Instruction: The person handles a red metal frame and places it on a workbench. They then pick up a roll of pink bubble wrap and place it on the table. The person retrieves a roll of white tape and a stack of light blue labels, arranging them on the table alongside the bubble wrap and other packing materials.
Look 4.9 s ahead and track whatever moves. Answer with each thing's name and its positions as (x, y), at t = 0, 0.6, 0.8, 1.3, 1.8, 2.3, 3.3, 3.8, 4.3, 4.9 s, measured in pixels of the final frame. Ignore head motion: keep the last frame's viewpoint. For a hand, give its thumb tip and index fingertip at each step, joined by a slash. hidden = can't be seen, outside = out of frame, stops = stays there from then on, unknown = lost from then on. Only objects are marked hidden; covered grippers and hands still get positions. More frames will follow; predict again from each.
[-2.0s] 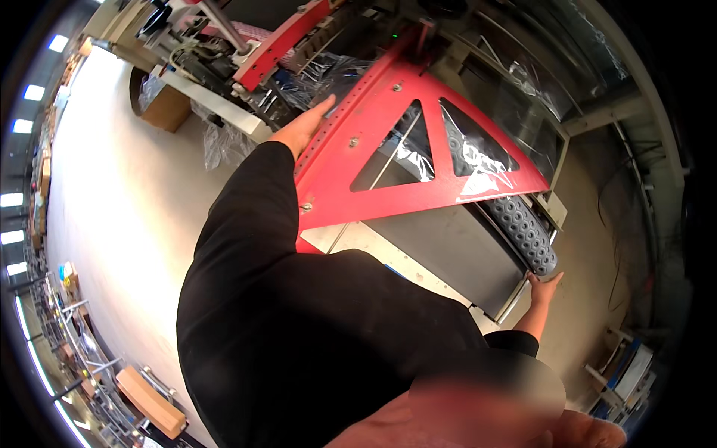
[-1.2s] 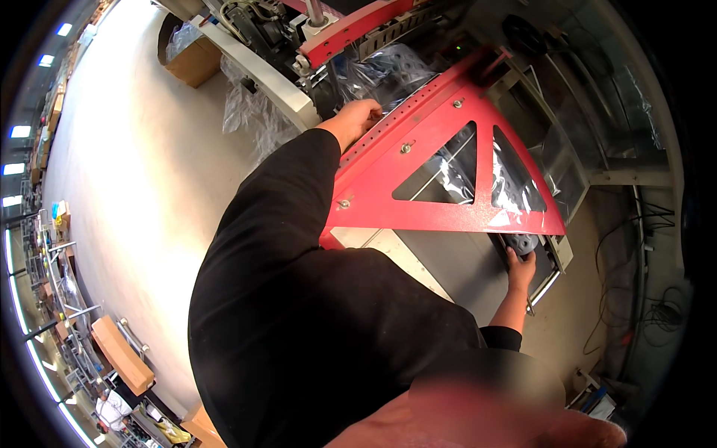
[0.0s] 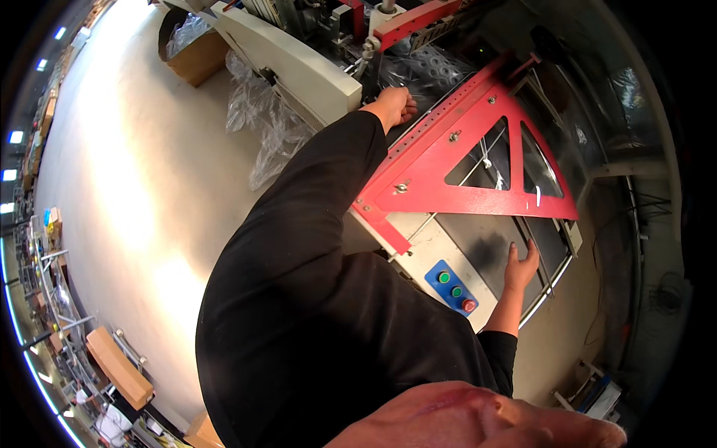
left hand: (414, 92)/(414, 99) (206, 90)/(213, 88) (201, 67)/(206, 66) (234, 0)/outside (232, 26)/(233, 26) (212, 53)/(214, 55) (128, 112)/(127, 114) (105, 77)/(109, 81) (108, 64)/(109, 70) outside
right hand: (515, 246)/(532, 241) (371, 182)/(397, 164) (272, 139)/(284, 107) (232, 55)/(243, 33) outside unknown

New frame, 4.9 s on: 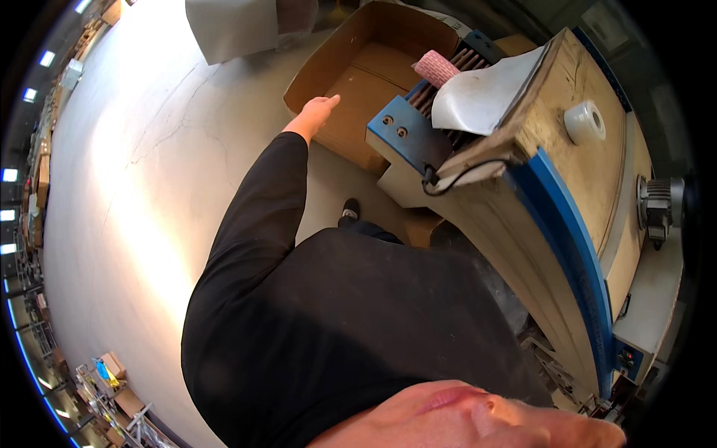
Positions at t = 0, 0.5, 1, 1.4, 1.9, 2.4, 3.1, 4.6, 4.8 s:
pink perforated rolled mat: (438, 69) (427, 63) outside (216, 6) (76, 120) (56, 222) (44, 265) (50, 328) (57, 344)
left hand: (338, 96)/(331, 102) (411, 36)/(409, 52) outside (119, 115)/(128, 107) (121, 250)/(127, 232) (61, 236)/(56, 256) (59, 246)/(59, 256) (45, 321)/(46, 321) (51, 339)/(52, 340)
right hand: (437, 269)/(441, 267) (390, 268)/(393, 272) (432, 87)/(415, 68) outside (60, 110)/(52, 117) (69, 216)/(63, 219) (49, 258)/(47, 262) (53, 293)/(58, 295) (56, 305)/(60, 307)

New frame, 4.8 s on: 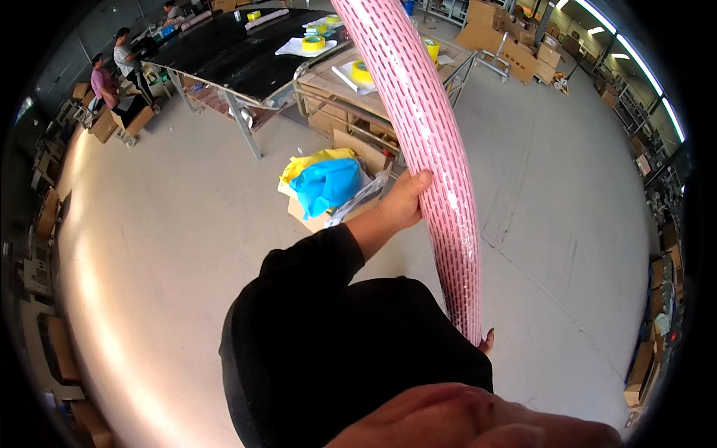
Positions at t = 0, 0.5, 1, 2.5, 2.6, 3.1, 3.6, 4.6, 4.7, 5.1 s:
pink perforated rolled mat: (435, 157) (525, 108) (486, 57) (371, 27) (362, 29) (306, 27) (286, 48) (286, 48) (282, 34) (268, 30)
left hand: (423, 174)/(450, 165) (537, 118)/(540, 119) (506, 57)/(505, 60) (380, 18)/(374, 21) (369, 19)/(364, 22) (291, 16)/(287, 20) (287, 37)/(280, 40) (295, 35)/(288, 34) (286, 24)/(280, 20) (281, 16)/(276, 14)
right hand: (492, 328)/(470, 320) (552, 220)/(536, 220) (541, 130)/(530, 134) (413, 33)/(412, 39) (401, 32)/(401, 38) (334, 15)/(331, 22) (307, 23)/(305, 27) (301, 27)/(289, 27) (299, 23)/(290, 27) (294, 26)/(292, 30)

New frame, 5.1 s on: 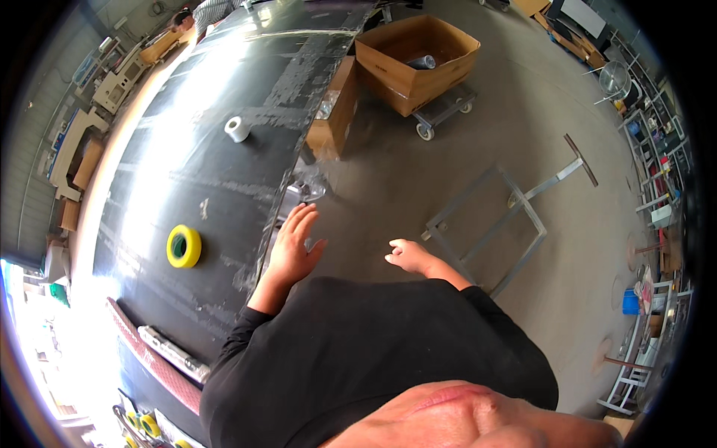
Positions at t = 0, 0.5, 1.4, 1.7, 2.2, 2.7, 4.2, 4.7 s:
left hand: (318, 243)/(315, 215) (398, 105)/(402, 92) outside outside outside outside outside outside
right hand: (386, 260)/(391, 243) (460, 191)/(465, 193) (507, 87)/(507, 88) (527, 94)/(527, 98) (527, 75)/(526, 78) (496, 36)/(496, 39) outside outside

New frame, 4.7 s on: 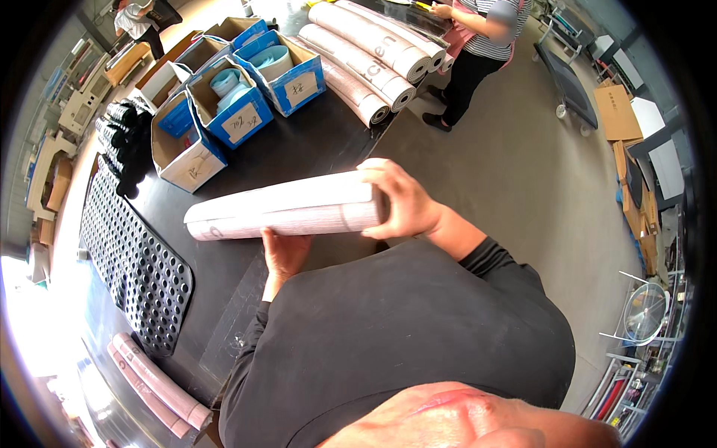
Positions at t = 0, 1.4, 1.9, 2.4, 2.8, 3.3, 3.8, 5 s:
beige rolled kitchen mat: (287, 208) (326, 48) (291, 47) stops
strip of white printed labels: hidden (282, 76) (282, 76) (282, 76) (282, 76) (290, 80) (267, 48) (259, 161)
left hand: (262, 227)/(286, 201) (274, 191)/(262, 177) (254, 231)/(237, 222) (251, 230)/(235, 222) (251, 235)/(235, 227) (252, 238)/(235, 229) (241, 195)/(222, 189) (204, 167)/(168, 182)
right hand: (370, 229)/(363, 178) (385, 107)/(404, 70) (311, 96)/(307, 70) (336, 84)/(306, 67) (286, 60)/(285, 60) (294, 92)/(307, 87) (278, 38)/(276, 31) (262, 146)/(264, 149)

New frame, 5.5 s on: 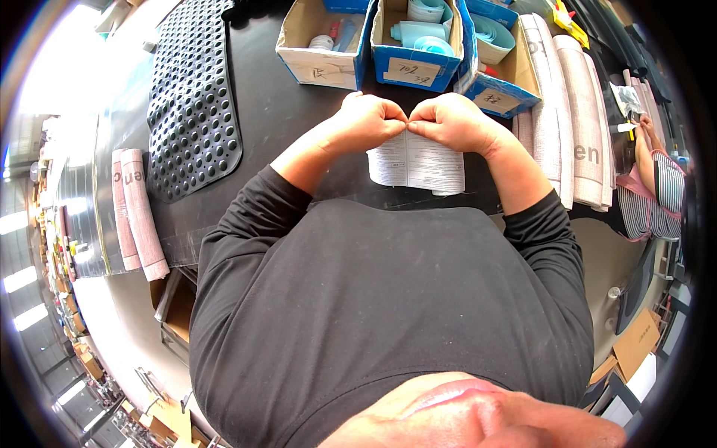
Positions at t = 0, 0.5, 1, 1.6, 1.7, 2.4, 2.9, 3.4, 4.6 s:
strip of white printed labels: (426, 166) (426, 162) (455, 145) (502, 62) (490, 69) hidden hidden hidden hidden
single white printed label: hidden hidden (391, 142) (306, 132) (294, 165) (299, 366) (269, 406) (225, 411) (118, 330)
left hand: (404, 127)/(399, 128) (405, 120)/(404, 126) (384, 117)/(382, 125) (283, 124)/(286, 127) (276, 158)/(274, 159) outside outside outside (117, 367)/(113, 364)
right hand: (413, 127)/(415, 125) (413, 123)/(415, 121) (436, 105)/(429, 97) (494, 38)/(510, 14) (474, 20)/outside (288, 372)/(276, 367) (267, 409)/(264, 403) (224, 414)/(222, 407) (119, 331)/(118, 329)

